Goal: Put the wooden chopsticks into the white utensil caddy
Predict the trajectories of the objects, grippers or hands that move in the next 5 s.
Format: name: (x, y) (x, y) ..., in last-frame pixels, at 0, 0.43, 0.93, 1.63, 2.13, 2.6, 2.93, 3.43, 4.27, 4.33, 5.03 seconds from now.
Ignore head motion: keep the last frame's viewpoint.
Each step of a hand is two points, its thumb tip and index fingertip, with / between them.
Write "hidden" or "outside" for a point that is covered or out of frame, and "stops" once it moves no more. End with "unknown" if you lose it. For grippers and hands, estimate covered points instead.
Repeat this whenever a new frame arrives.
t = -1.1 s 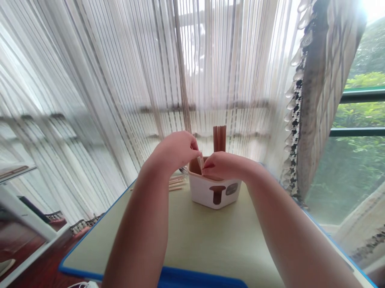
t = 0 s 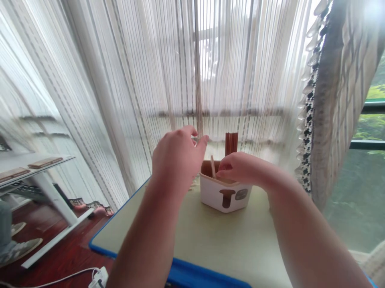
light wooden chopsticks: (213, 169) (205, 170) (205, 170) (205, 170) (205, 170) (205, 170) (205, 170) (205, 170) (205, 170) (205, 170) hidden
light wooden chopsticks: hidden hidden hidden (178, 211) (192, 208) (212, 192) (208, 189) (218, 179) (204, 186) (204, 186) (222, 162)
left hand: (205, 137)/(195, 135) (162, 185)/(164, 177) (163, 189)/(167, 188) (169, 191)/(173, 190) (192, 203)/(191, 198) (192, 196)/(190, 192) (188, 192)/(186, 182) (193, 196)/(195, 188) (204, 206)/(201, 203) (203, 205)/(202, 202) (214, 156)/(216, 154)
right hand: (220, 174)/(224, 177) (185, 208)/(181, 208) (177, 200)/(175, 196) (188, 215)/(188, 217) (203, 211)/(205, 219) (238, 187)/(231, 187) (235, 185)/(230, 186) (222, 183)/(219, 178) (208, 191)/(203, 191) (209, 192)/(204, 191) (226, 166)/(221, 166)

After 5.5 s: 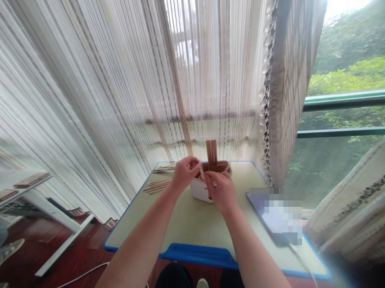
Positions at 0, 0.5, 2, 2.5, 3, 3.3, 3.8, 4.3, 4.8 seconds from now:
light wooden chopsticks: (203, 174) (215, 170) (214, 171) (212, 167) (197, 174) stops
left hand: (199, 163)/(199, 164) (198, 166)/(196, 167) (198, 171)/(195, 171) (198, 170)/(192, 165) (182, 182)/(178, 176) (163, 191)/(165, 182) (166, 196)/(167, 193) (166, 201)/(170, 199) (162, 200)/(163, 197)
right hand: (211, 177)/(208, 175) (217, 173)/(217, 169) (217, 170)/(215, 170) (216, 171)/(213, 168) (213, 175)/(209, 173) (196, 193)/(193, 186) (180, 206)/(176, 205) (182, 208)/(179, 206) (184, 207)/(181, 207)

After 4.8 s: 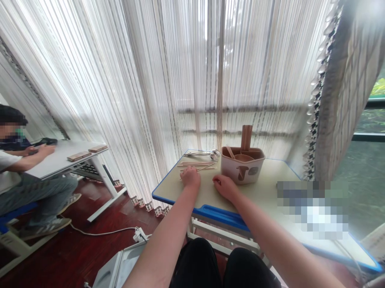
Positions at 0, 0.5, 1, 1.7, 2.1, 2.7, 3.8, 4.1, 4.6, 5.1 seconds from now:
light wooden chopsticks: (203, 169) (213, 168) (217, 169) (226, 163) (238, 147) (253, 144) (240, 150) (234, 152) stops
left hand: (196, 173)/(196, 171) (205, 171)/(208, 169) (208, 173)/(213, 169) (219, 175)/(218, 174) (233, 164)/(236, 158) (232, 150)/(229, 141) (232, 153)/(228, 143) (231, 153)/(228, 143) (232, 154)/(226, 144) (197, 162)/(197, 155)
right hand: (216, 181)/(213, 181) (220, 170)/(220, 164) (224, 169)/(225, 169) (227, 165)/(223, 162) (240, 151)/(235, 148) (255, 143)/(251, 141) (241, 153)/(240, 153) (237, 155)/(237, 156) (239, 157)/(237, 152) (220, 176)/(214, 169)

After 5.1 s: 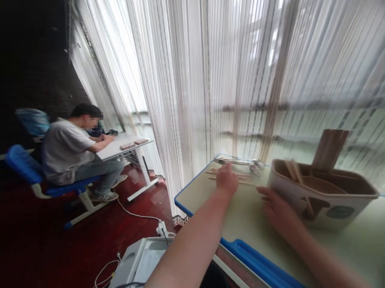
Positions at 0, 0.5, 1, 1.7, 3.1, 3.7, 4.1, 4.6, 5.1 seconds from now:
light wooden chopsticks: hidden (235, 179) (239, 163) (248, 173) (250, 180) (307, 157) (294, 163) (289, 164) (288, 166)
left hand: (232, 173)/(232, 163) (231, 180)/(232, 181) (237, 166)/(238, 165) (252, 172)/(247, 168) (262, 181)/(259, 180) (333, 136)/(317, 139) (319, 152)/(306, 152) (320, 144)/(301, 147) (309, 150)/(299, 146)
right hand: (267, 201)/(258, 189) (261, 201)/(254, 192) (261, 197)/(255, 195) (254, 201)/(253, 206) (264, 210)/(261, 218) (349, 178)/(337, 179) (323, 180)/(319, 174) (318, 180)/(307, 178) (314, 181)/(309, 186)

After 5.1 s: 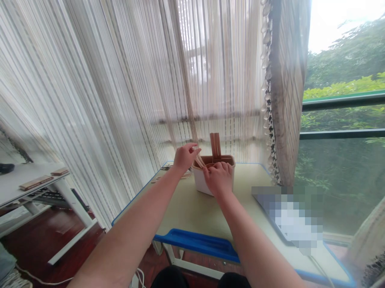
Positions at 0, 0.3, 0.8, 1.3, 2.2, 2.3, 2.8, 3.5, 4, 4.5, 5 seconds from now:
light wooden chopsticks: hidden hidden hidden hidden (178, 178) (177, 178) (171, 168) (187, 138) (194, 137) (195, 141) (195, 146)
left hand: (200, 149)/(199, 147) (201, 150)/(200, 150) (181, 152)/(183, 153) (175, 181)/(177, 175) (172, 180)/(174, 181) (172, 178)/(174, 178) (170, 171)/(171, 167) (188, 138)/(188, 140) (195, 139)/(194, 141) (197, 150)/(195, 151) (195, 158)/(195, 159)
right hand: (205, 168)/(207, 171) (205, 168)/(206, 169) (206, 169)/(207, 164) (188, 197)/(181, 194) (187, 198)/(183, 200) (187, 198)/(183, 200) (187, 196)/(180, 195) (192, 135)/(190, 134) (198, 130)/(200, 124) (196, 134)/(197, 124) (195, 136)/(195, 136)

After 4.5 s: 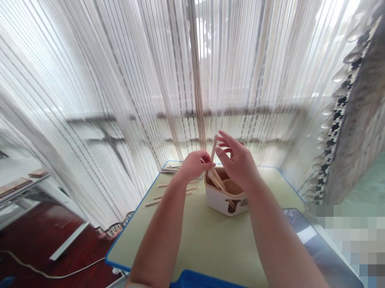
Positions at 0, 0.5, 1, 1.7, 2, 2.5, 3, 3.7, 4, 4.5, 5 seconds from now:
light wooden chopsticks: (213, 154) (212, 159) hidden hidden hidden (227, 169) (218, 168) (207, 170) (213, 172) (212, 173) (214, 187)
left hand: (215, 164)/(210, 164) (210, 172)/(209, 173) (206, 170)/(202, 170) (189, 179)/(189, 177) (186, 178)/(186, 176) (181, 174)/(183, 174) (183, 174)/(183, 173) (183, 176)/(183, 176) (183, 177)/(183, 177) (182, 180)/(183, 179) (176, 202)/(181, 201)
right hand: (219, 148)/(219, 130) (215, 148)/(214, 147) (220, 143)/(214, 152) (231, 180)/(227, 175) (231, 179)/(228, 172) (232, 173)/(225, 167) (224, 169)/(218, 171) (213, 164)/(204, 159) (212, 161)/(207, 162) (218, 168)/(207, 168) (223, 165)/(211, 149)

